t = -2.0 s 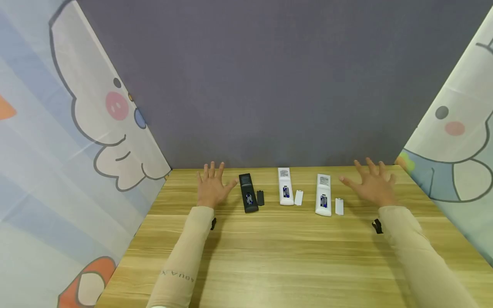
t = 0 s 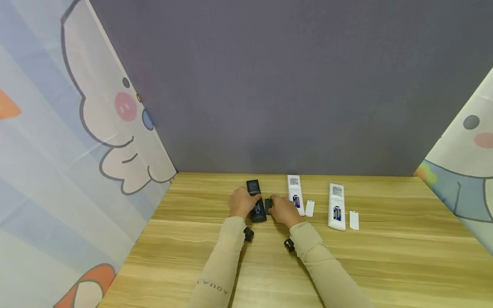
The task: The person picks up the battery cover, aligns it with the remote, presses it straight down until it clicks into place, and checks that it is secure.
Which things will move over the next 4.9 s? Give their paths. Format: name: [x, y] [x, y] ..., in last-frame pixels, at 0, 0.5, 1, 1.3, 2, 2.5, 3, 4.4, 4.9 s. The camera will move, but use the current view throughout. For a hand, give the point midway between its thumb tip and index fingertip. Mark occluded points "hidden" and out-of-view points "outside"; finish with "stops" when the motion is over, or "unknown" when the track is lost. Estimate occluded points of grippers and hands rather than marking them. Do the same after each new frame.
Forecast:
black remote control: [257, 201] [257, 200] [257, 199] [257, 199] [257, 196] [257, 195] [258, 191] stops
black battery cover: [268, 206] [269, 206] [269, 206] [269, 206] [266, 202] [261, 200] stops
left hand: [254, 199] [256, 200] [254, 200] [253, 198] [254, 195] [254, 192] [255, 189] stops
right hand: [270, 207] [270, 206] [270, 204] [270, 203] [269, 197] [265, 196] stops

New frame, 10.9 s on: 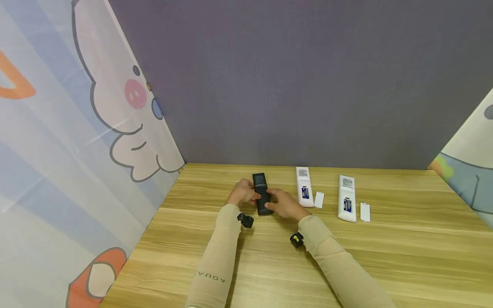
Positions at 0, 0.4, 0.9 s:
left hand: [256, 194] [257, 191] [265, 179]
right hand: [266, 200] [266, 200] [281, 189]

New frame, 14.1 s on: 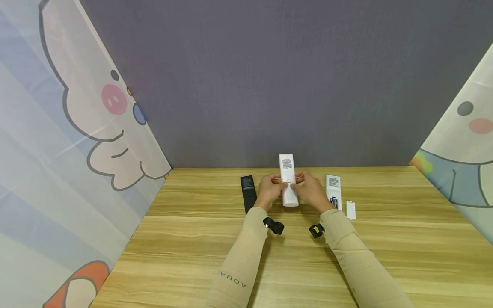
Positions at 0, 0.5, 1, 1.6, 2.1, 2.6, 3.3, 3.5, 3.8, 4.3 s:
right hand: [295, 182] [293, 183] [293, 184] [293, 187] [293, 187] [293, 189] stops

